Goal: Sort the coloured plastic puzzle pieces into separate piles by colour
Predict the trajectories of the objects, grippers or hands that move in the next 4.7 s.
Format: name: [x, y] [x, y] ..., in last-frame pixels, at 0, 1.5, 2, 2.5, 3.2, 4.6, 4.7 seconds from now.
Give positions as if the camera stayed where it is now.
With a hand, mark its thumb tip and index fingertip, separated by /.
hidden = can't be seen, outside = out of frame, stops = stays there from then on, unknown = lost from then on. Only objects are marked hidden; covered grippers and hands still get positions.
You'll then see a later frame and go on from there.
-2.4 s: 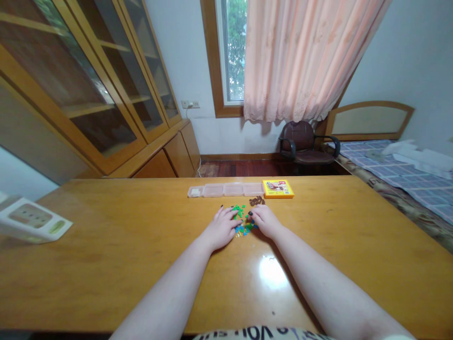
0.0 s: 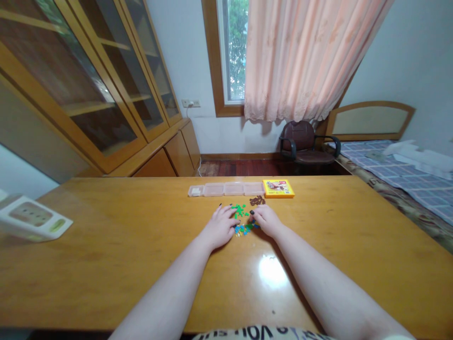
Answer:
left hand: [232, 227]/[241, 224] [238, 233]/[250, 225] [234, 230]/[245, 229] [233, 228]/[244, 225] [233, 230]/[243, 231] [229, 222]/[235, 227] [229, 220]/[236, 221]
right hand: [251, 211]/[250, 222] [252, 210]/[251, 222] [248, 219]/[248, 230] [248, 221]/[247, 232] [249, 216]/[250, 228] [248, 212]/[250, 220] [248, 212]/[249, 215]

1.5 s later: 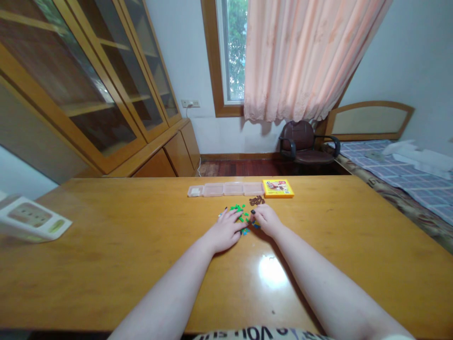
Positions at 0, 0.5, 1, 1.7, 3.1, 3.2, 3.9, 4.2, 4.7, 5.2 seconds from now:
left hand: [238, 233]/[249, 226] [233, 230]/[245, 229] [232, 228]/[244, 225] [233, 230]/[243, 232] [229, 222]/[235, 227] [229, 220]/[235, 221] [229, 217]/[229, 219] [231, 218]/[230, 221] [230, 217]/[227, 210] [233, 224]/[229, 211]
right hand: [251, 210]/[251, 222] [248, 219]/[248, 230] [248, 221]/[247, 232] [249, 216]/[250, 228] [248, 212]/[250, 220] [248, 212]/[249, 216] [248, 217]/[246, 218] [248, 215]/[252, 222] [242, 224]/[245, 217] [236, 241]/[236, 219]

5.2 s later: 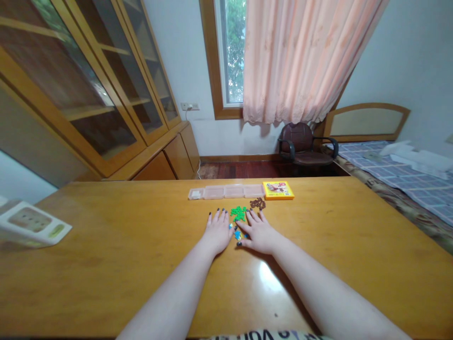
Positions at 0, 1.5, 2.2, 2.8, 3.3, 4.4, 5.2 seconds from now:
green puzzle pieces: [239, 213] [236, 206] stops
blue and yellow puzzle pieces: [237, 233] [237, 233] [237, 233] [235, 234] [236, 233] hidden [252, 233]
left hand: [233, 227]/[229, 213] [231, 217]/[229, 209] [231, 215]/[230, 204] [228, 218]/[234, 217] [229, 224]/[224, 211] [263, 236]/[270, 226] [237, 212]/[242, 209]
right hand: [237, 244]/[236, 222] [238, 224]/[242, 207] [234, 222]/[237, 205] [237, 232]/[236, 215] [253, 221]/[251, 209] [278, 208]/[274, 210] [249, 220]/[246, 204]

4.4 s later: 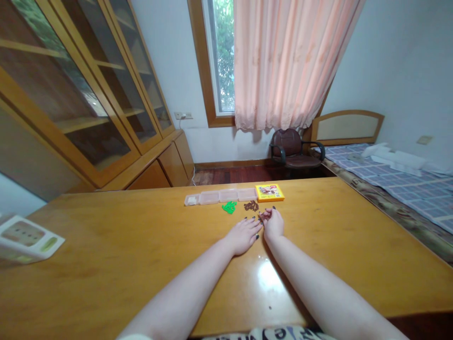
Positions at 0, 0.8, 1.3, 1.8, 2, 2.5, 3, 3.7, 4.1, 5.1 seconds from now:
brown puzzle pieces: [251, 206] [250, 203] [249, 205] hidden hidden hidden hidden [273, 209] [270, 208] hidden
left hand: [257, 237]/[263, 227] [232, 215]/[237, 211] [232, 215]/[237, 213] [233, 215]/[238, 214] [233, 215]/[238, 214] [233, 216]/[238, 215] [234, 216]/[238, 215] [233, 216]/[237, 214] stops
right hand: [270, 209]/[266, 211] [243, 222]/[240, 207] [247, 212]/[246, 201] [245, 212]/[243, 201] [244, 208]/[239, 202] [256, 215]/[250, 209] [253, 227]/[247, 213] [274, 212]/[277, 197] [267, 207]/[267, 195] [251, 207]/[251, 194]

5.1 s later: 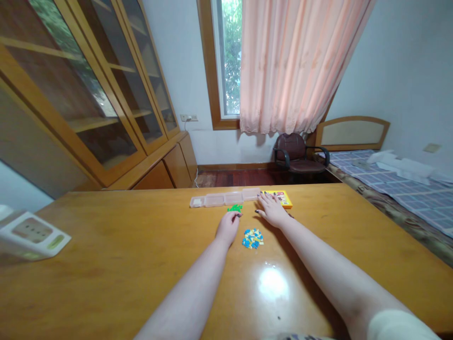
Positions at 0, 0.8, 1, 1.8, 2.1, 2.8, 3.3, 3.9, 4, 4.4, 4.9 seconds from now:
green puzzle pieces: [236, 209] [238, 209] [239, 209] [256, 212] [254, 213] [255, 213] [255, 208] stops
left hand: [237, 217]/[241, 216] [242, 217]/[235, 204] [244, 215]/[237, 204] [256, 218]/[250, 205] [251, 215]/[247, 204] [251, 219]/[250, 205] [249, 231]/[252, 219] [238, 209]/[237, 198] [238, 211]/[237, 199] [250, 225]/[249, 214] [238, 212]/[233, 200]
right hand: [257, 211]/[257, 198] [266, 223]/[263, 212] [270, 219]/[266, 210] [270, 218]/[265, 211] [270, 219]/[264, 212] [270, 219]/[265, 211] [257, 232]/[250, 224] [260, 223]/[257, 220] [259, 225]/[257, 217] [259, 226]/[259, 214] [260, 223]/[259, 212]

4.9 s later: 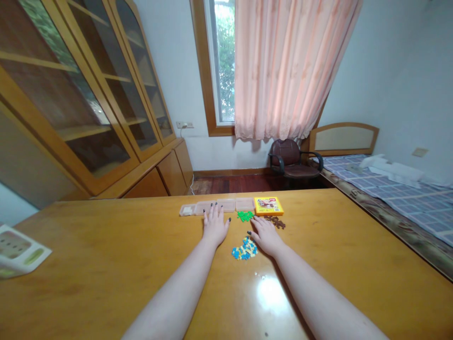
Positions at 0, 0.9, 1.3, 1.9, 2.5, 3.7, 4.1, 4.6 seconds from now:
blue and yellow puzzle pieces: [245, 249] [245, 249] [245, 249] [244, 244] hidden [228, 244] stops
left hand: [229, 220]/[224, 208] [221, 218]/[214, 208] [222, 218]/[216, 208] [269, 272]/[269, 248] [250, 254]/[245, 232] [221, 237]/[229, 233] [216, 236]/[224, 233] [216, 237]/[223, 236]
right hand: [250, 231]/[251, 220] [263, 219]/[269, 209] [265, 218]/[270, 209] [260, 223]/[256, 221] [257, 227]/[255, 229] [241, 234]/[233, 231] [239, 232]/[232, 226] [240, 232]/[235, 231]

